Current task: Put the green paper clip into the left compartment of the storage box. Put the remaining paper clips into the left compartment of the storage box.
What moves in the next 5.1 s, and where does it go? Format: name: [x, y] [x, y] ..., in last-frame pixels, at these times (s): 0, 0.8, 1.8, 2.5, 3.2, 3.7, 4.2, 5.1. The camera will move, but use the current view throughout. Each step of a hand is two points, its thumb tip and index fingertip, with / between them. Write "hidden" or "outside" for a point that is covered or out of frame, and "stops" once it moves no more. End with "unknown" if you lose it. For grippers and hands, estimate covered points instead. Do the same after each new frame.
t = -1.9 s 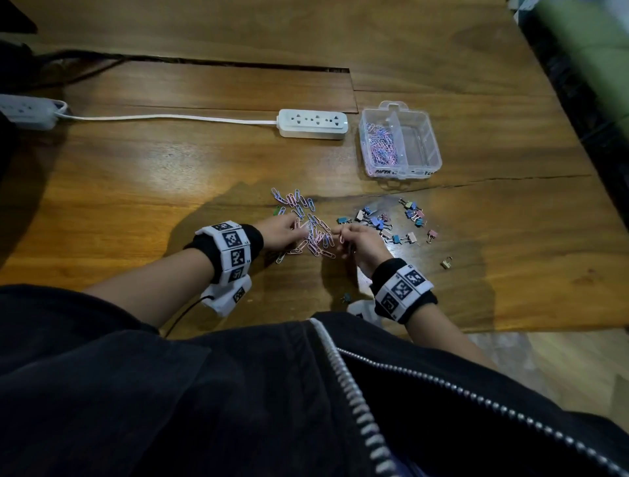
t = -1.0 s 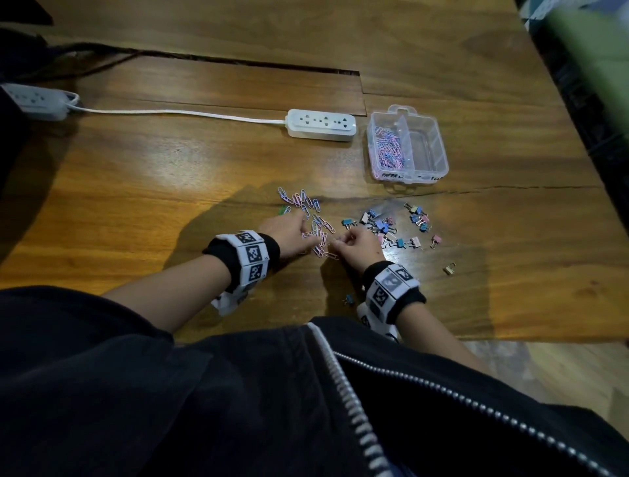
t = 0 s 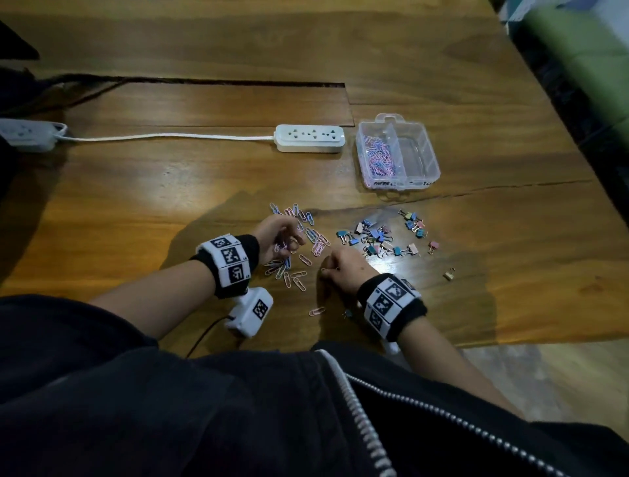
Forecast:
bunch of striped paper clips: [283, 244] hidden [315, 217] [387, 148] hidden hidden hidden hidden
small bunch of striped paper clips: hidden hidden [355, 229] [400, 150] hidden hidden hidden hidden
cluster of striped paper clips: [295, 213] [295, 213] [295, 213] [295, 213] [295, 213] [310, 244] stops
left hand: [294, 234]/[293, 230] [332, 304]/[313, 295] [324, 217]/[326, 213] [393, 88]/[381, 121] [296, 258]/[297, 205] [301, 243]/[301, 241] [293, 232]/[301, 225] [288, 269]/[288, 250]
right hand: [322, 269]/[328, 270] [348, 237]/[346, 244] [342, 231]/[347, 234] [399, 143]/[399, 143] [319, 246]/[315, 220] [319, 250]/[316, 237] [327, 240]/[322, 231] [319, 245]/[324, 241]

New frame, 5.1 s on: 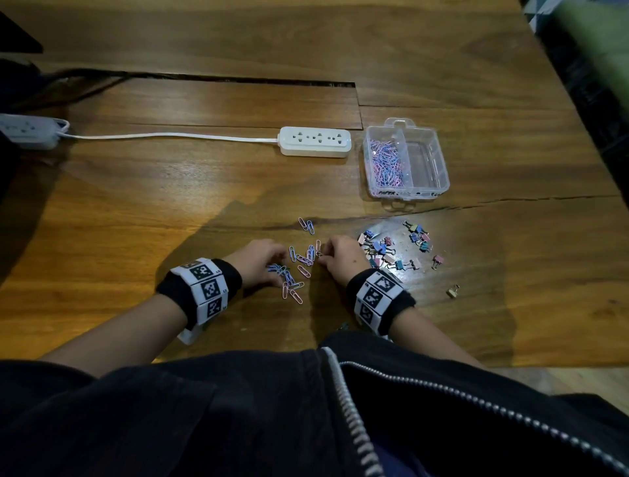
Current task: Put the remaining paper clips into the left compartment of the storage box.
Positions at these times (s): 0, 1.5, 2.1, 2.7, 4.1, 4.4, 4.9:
handful of striped paper clips: [281, 273] [266, 272] [263, 269] [261, 266] hidden hidden hidden
cluster of striped paper clips: [308, 256] [300, 263] [334, 260] [310, 269] [350, 258] [349, 255] [353, 261]
left hand: [285, 279]/[286, 259] [278, 252]/[268, 257] [279, 269]/[271, 276] [275, 257]/[271, 249] [317, 285]/[308, 282] [312, 272]/[303, 277] [314, 260]/[314, 243]
right hand: [319, 255]/[325, 251] [303, 269]/[303, 266] [327, 246]/[322, 251] [302, 277]/[316, 264] [341, 254]/[342, 255] [343, 250]/[350, 249] [329, 241]/[342, 255]

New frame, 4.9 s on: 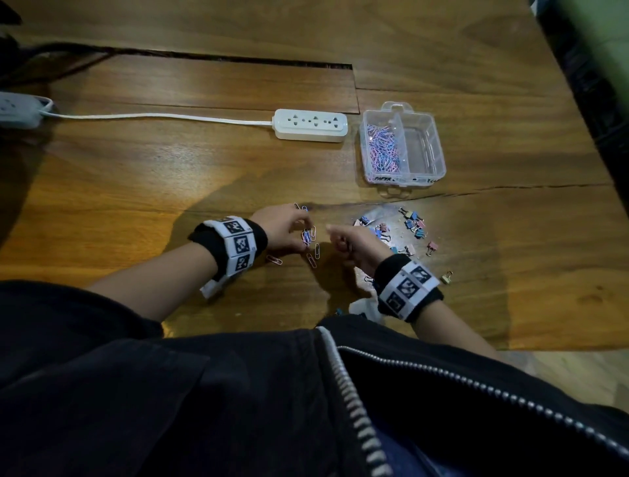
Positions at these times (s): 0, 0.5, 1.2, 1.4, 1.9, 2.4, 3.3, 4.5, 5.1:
handful of striped paper clips: hidden hidden hidden hidden [243, 233] hidden hidden hidden [330, 196]
cluster of striped paper clips: [348, 247] [341, 250] [331, 253] [330, 252] [327, 248] [327, 236] [327, 216] [389, 240] [428, 222]
left hand: [309, 245]/[309, 229] [305, 226]/[294, 228] [288, 239]/[274, 247] [281, 264]/[275, 252] [261, 223]/[259, 219] [275, 236]/[271, 243] [298, 234]/[285, 230] [330, 235]/[322, 224] [338, 185]/[341, 188]
right hand: [325, 227]/[337, 240] [312, 252]/[316, 246] [312, 236]/[320, 246] [290, 290]/[299, 280] [305, 255]/[314, 257] [306, 235]/[315, 236] [316, 195]/[313, 203] [378, 222]/[373, 225] [416, 205]/[410, 207]

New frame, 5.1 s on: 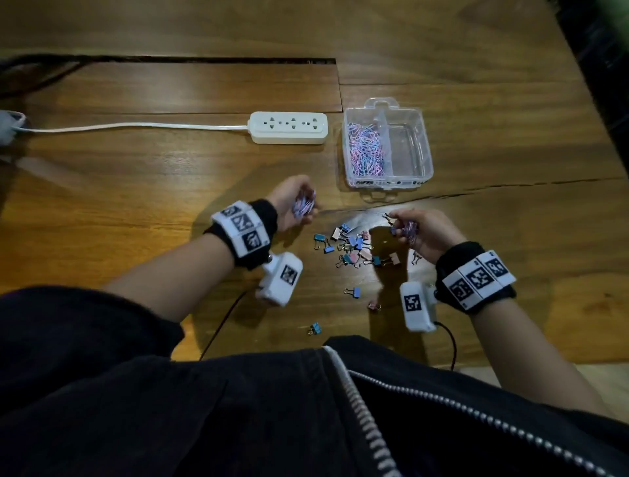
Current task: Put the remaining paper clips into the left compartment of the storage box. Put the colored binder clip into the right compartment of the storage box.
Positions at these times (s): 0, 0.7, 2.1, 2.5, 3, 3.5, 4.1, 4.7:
handful of striped paper clips: [303, 206] [369, 145] hidden hidden hidden hidden hidden hidden
cluster of striped paper clips: [409, 231] [379, 153] hidden hidden hidden hidden hidden hidden
lavender binder clip: hidden hidden [371, 237] [383, 236] [385, 210] hidden hidden hidden
bunch of pastel binder clips: hidden hidden [390, 248] [393, 245] [400, 245] [405, 258] [419, 165] [408, 178]
bunch of blue and pink binder clips: hidden hidden hidden hidden [374, 241] [374, 241] [374, 256] [383, 199]
left hand: [312, 193]/[313, 197] [382, 116]/[372, 135] [362, 264]/[365, 230] [367, 250]/[374, 246] [388, 220]/[390, 210] [423, 164]/[425, 162] [374, 251]/[382, 245] [394, 212]/[393, 206]
right hand: [396, 213]/[389, 215] [387, 137]/[378, 141] [385, 264]/[394, 224] [389, 259]/[392, 226] [401, 251]/[395, 245] [400, 267]/[399, 254] [428, 172]/[422, 167] [419, 205]/[411, 184]

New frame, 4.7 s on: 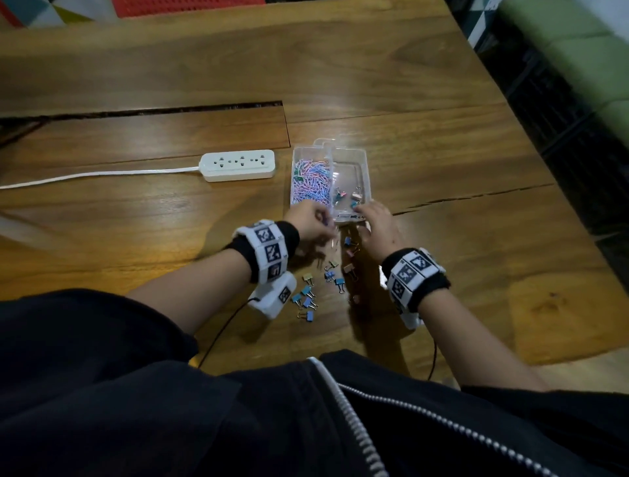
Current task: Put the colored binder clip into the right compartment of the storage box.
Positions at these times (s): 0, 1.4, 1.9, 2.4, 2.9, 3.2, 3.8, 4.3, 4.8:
bunch of blue and pink binder clips: [325, 222] [341, 207] [341, 207] [341, 207] [341, 207] hidden hidden hidden hidden
bunch of colored binder clips: [345, 272] [351, 271] [347, 277] [354, 237] [339, 200] stops
teal binder clip: [306, 291] [307, 281] [307, 287] [323, 251] [340, 217] [350, 196] [347, 205] stops
bunch of blue binder clips: [307, 308] [307, 308] [307, 308] [307, 308] [307, 308] [307, 308] [311, 290] [306, 266] [300, 237]
yellow binder clip: [330, 265] [330, 265] [330, 265] [330, 265] [330, 265] [330, 265] [330, 273] [339, 256] [350, 236]
left hand: [336, 234]/[332, 228] [310, 283]/[317, 266] [309, 298]/[311, 277] [313, 285]/[316, 273] [327, 243]/[327, 239] [353, 201]/[353, 184] [317, 311]/[329, 287] [315, 304]/[322, 307] [313, 246]/[322, 231]
right hand: [361, 225]/[353, 206] [353, 270]/[347, 255] [344, 285]/[345, 273] [347, 243]/[350, 236] [361, 215]/[356, 210] [352, 308]/[357, 267] [332, 282]/[328, 271] [347, 293]/[343, 292] [351, 225]/[349, 216]

